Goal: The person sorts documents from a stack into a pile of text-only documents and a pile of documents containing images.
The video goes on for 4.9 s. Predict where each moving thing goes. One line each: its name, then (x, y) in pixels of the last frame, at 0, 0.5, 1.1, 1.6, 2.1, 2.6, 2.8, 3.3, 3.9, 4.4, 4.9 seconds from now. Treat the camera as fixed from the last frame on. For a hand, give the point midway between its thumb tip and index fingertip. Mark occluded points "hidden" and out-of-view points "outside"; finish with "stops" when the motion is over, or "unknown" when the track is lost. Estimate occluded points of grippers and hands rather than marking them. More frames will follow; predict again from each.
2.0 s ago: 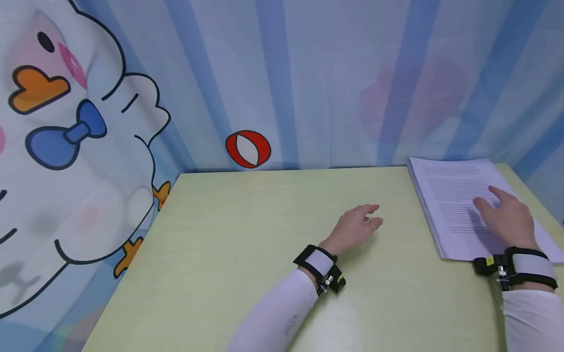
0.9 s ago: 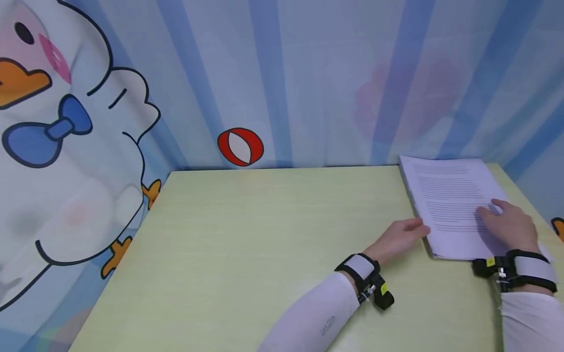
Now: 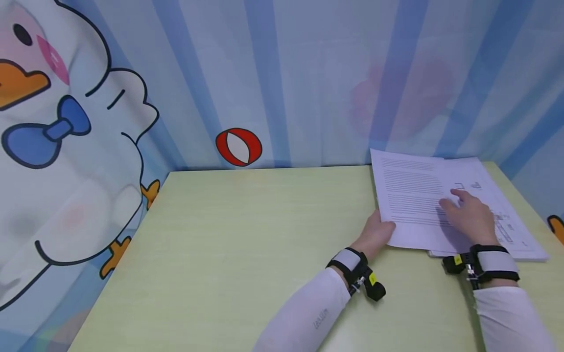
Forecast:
text-only printed sheet: (425, 198) (399, 192) (363, 177) (329, 175) (287, 186) (264, 196) (260, 202) (258, 209) stops
left hand: (389, 213) (361, 210) (326, 202) (291, 199) (255, 204) (232, 212) (227, 215) (226, 218) (222, 210) (252, 197) (291, 195)
right hand: (435, 193) (413, 191) (391, 184) (350, 194) (315, 199) (295, 209) (290, 213) (290, 210) (296, 212) (319, 196) (373, 180)

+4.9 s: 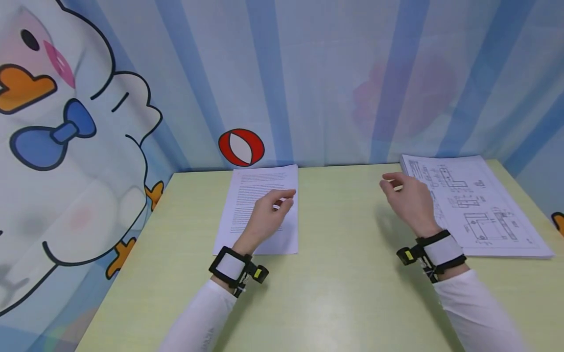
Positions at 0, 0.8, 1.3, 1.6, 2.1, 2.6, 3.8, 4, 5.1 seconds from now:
technical drawing sheet: (466, 201) (466, 201) (466, 201) (466, 201) (466, 201) (459, 201) (437, 199) (426, 193) (359, 187)
left hand: (293, 195) (355, 199) (377, 211) (393, 219) (417, 225) (416, 224) (394, 217) (387, 214) (325, 212)
right hand: (375, 179) (441, 181) (475, 196) (477, 200) (476, 204) (471, 205) (445, 196) (442, 191) (386, 190)

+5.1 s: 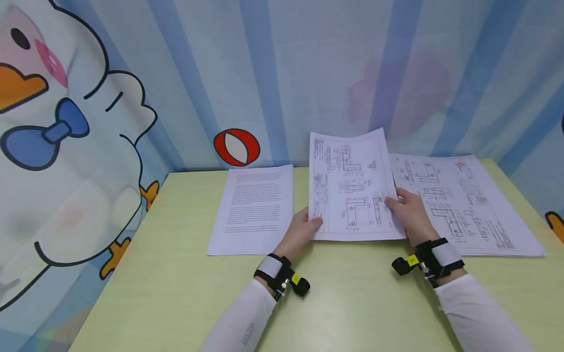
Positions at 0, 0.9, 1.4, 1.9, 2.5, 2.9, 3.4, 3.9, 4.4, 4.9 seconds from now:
technical drawing sheet: (353, 187) (347, 203) stops
technical drawing sheet: (452, 200) (452, 200) (452, 200) (452, 200) (452, 200) (452, 200) (452, 200) (452, 199) (443, 198) (420, 190)
left hand: (320, 211) (311, 214) (306, 209) (305, 205) (322, 192) (351, 196) (386, 212) (405, 216) (399, 215) (379, 209)
right hand: (380, 190) (375, 199) (374, 204) (374, 202) (391, 180) (425, 177) (453, 189) (457, 194) (453, 191) (445, 186)

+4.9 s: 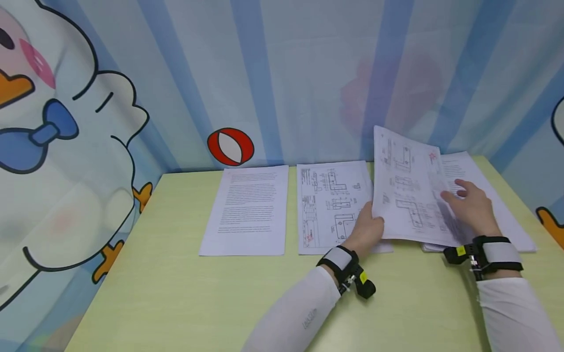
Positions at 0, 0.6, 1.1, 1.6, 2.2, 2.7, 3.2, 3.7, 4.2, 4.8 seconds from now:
technical drawing sheet: (413, 189) (377, 169) (351, 177) (342, 195) (340, 204) stops
left hand: (374, 207) (340, 195) (316, 204) (306, 214) (300, 217) (299, 218) (304, 206) (340, 198) (372, 199) (394, 207)
right hand: (439, 184) (405, 178) (377, 188) (368, 201) (368, 205) (370, 207) (372, 199) (391, 184) (422, 177) (443, 185)

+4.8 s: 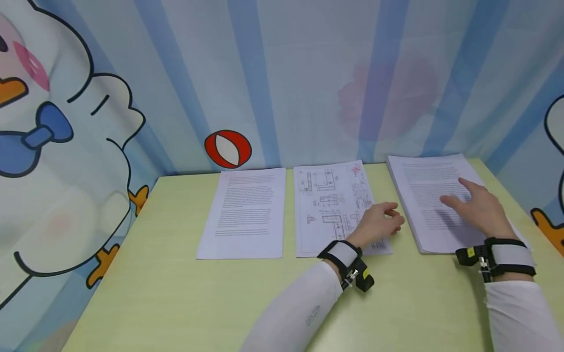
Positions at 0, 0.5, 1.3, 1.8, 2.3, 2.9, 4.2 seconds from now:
text-only printed sheet: (448, 200) (448, 200) (446, 200) (440, 201) (429, 198) (412, 192) (334, 181)
left hand: (392, 209) (404, 219) (403, 218) (405, 217) (394, 217) (375, 210) (294, 204)
right hand: (439, 187) (456, 201) (457, 204) (451, 206) (442, 202) (428, 198) (364, 190)

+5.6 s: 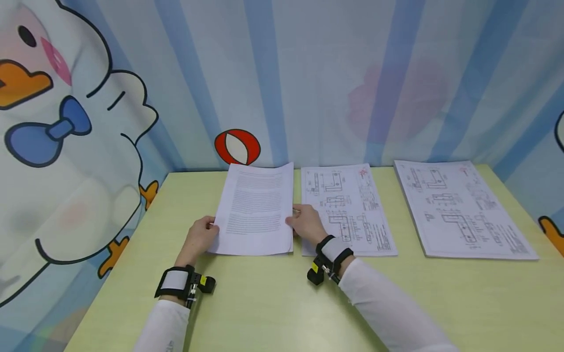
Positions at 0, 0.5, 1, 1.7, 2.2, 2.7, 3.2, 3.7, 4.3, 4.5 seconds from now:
left hand: (221, 220) (216, 222) (215, 221) (248, 201) (296, 190) (334, 195) (371, 211) (398, 224) (410, 225) (407, 224)
right hand: (288, 209) (284, 215) (284, 221) (309, 198) (351, 184) (398, 177) (439, 187) (462, 203) (468, 210) (467, 210)

